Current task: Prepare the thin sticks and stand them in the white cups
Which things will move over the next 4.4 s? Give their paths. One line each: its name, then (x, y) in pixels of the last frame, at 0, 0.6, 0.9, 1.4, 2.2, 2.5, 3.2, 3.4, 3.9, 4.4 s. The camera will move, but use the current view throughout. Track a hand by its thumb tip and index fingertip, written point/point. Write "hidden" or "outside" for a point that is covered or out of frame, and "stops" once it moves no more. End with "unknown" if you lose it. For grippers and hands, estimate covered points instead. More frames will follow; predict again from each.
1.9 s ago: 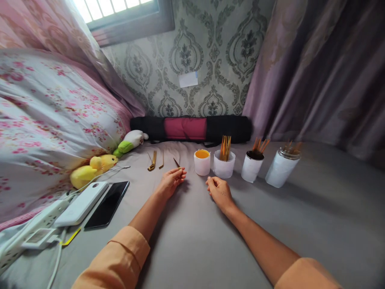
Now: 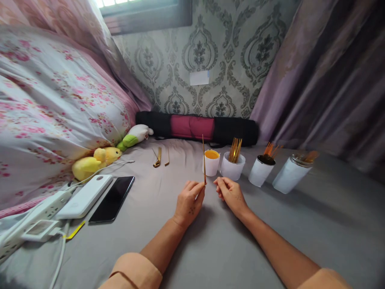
thin gold stick: (204, 161) (218, 164) (222, 172) (225, 178) (228, 181) (227, 181) (228, 180) (227, 181) (230, 179) (250, 154)
left hand: (204, 190)/(210, 184) (207, 195)/(213, 191) (209, 198)/(215, 195) (211, 201)/(216, 202) (214, 205)/(219, 200) (215, 201)/(218, 198) (216, 201)/(218, 199) (216, 201)/(217, 199) (213, 196)/(215, 197) (198, 183)/(204, 185)
right hand: (218, 178)/(214, 184) (217, 175)/(212, 177) (222, 178)/(216, 176) (222, 179)/(220, 181) (227, 180)/(223, 182) (226, 180)/(222, 181) (232, 169)/(229, 172) (239, 160)/(236, 166) (246, 156)/(245, 162) (276, 138)/(274, 140)

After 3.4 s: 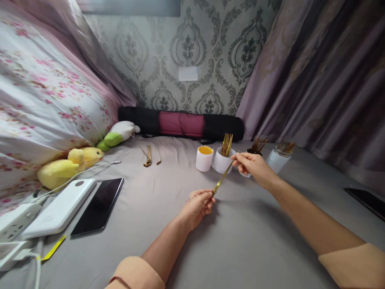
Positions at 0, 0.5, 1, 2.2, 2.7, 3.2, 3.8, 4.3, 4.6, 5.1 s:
thin gold stick: (224, 174) (227, 172) (243, 148) (235, 147) (233, 146) stops
left hand: (215, 194)/(215, 192) (212, 190)/(213, 190) (196, 179)/(202, 180) (190, 175)/(195, 176) stops
right hand: (235, 154)/(232, 159) (241, 150)/(239, 155) (266, 132)/(264, 134) (239, 133)/(237, 135) (235, 136)/(233, 139) (236, 137)/(235, 141) (232, 141)/(233, 145) (230, 140)/(231, 144) (230, 142)/(230, 145) (234, 143)/(233, 145)

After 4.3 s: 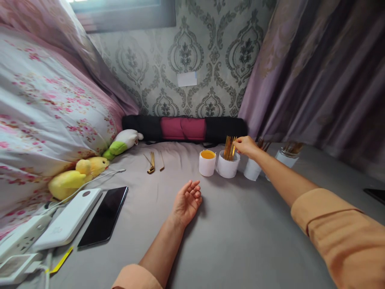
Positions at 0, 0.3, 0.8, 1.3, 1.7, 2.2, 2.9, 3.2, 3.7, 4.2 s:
left hand: (193, 182)/(198, 182) (193, 182)/(198, 182) (193, 182)/(198, 182) (193, 182)/(198, 182) (193, 182)/(198, 182) (194, 182)/(198, 182) (195, 182)/(197, 180) (188, 179)/(188, 177) (179, 174)/(176, 174) (176, 171)/(173, 172)
right hand: (233, 143)/(233, 147) (232, 144)/(232, 148) (237, 146)/(236, 148) (235, 145)/(234, 147) (228, 152)/(226, 159) (215, 170)/(216, 181) (214, 178)/(213, 188) stops

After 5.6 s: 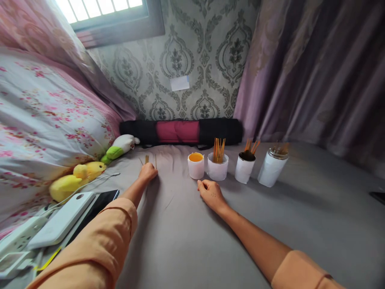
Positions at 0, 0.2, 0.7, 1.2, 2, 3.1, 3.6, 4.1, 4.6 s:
thin gold stick: (156, 163) (155, 163) (156, 163) (159, 164) (167, 170) (174, 173) (177, 163) (194, 163) (204, 173)
left hand: (154, 172)/(155, 172) (154, 173)/(156, 172) (155, 173)/(157, 172) (162, 169)/(161, 170) (174, 177)/(174, 172) (184, 187)/(187, 183) (183, 189)/(188, 183) (186, 192)/(191, 186) (188, 195)/(193, 188)
right hand: (199, 181)/(199, 191) (199, 181)/(199, 191) (200, 181)/(199, 192) (199, 181)/(199, 191) (199, 181)/(199, 191) (196, 182)/(197, 191) (197, 182)/(197, 189) (199, 179)/(196, 181) (201, 181)/(197, 179)

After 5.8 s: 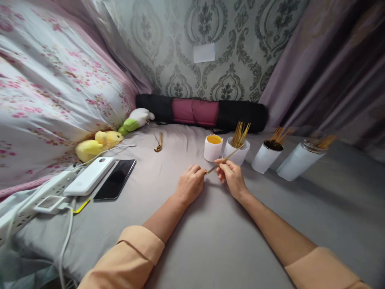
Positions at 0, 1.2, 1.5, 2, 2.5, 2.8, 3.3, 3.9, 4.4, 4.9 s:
thin gold stick: (225, 160) (229, 159) (229, 159) (227, 162) (227, 163) (229, 162) (229, 161) (235, 158) (253, 146) (265, 133)
left hand: (204, 175)/(208, 174) (210, 174)/(213, 173) (211, 175)/(215, 174) (212, 176)/(216, 175) (212, 175)/(214, 175) (212, 175)/(214, 174) (212, 174)/(214, 174) stops
right hand: (220, 164)/(216, 162) (227, 160)/(222, 164) (226, 160)/(222, 164) (231, 156)/(224, 160) (245, 146)/(236, 150) (253, 142)/(245, 146) (254, 140)/(249, 146) (262, 134)/(258, 141) (290, 120)/(283, 128) (306, 103)/(297, 112)

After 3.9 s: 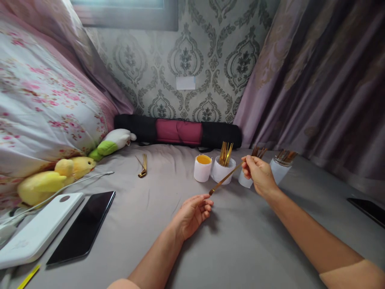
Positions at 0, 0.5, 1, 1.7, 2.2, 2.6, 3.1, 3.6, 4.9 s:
thin gold stick: (226, 177) (240, 165) (247, 153) (241, 151) (239, 151) (237, 151) (231, 154) (232, 155) (227, 156)
right hand: (246, 155)/(243, 160) (264, 142)/(260, 148) (273, 130)/(268, 136) (253, 132)/(249, 136) (246, 135)/(243, 139) (242, 137)/(238, 141) (235, 143)/(232, 146) (237, 144)/(234, 148) (226, 150)/(226, 152)

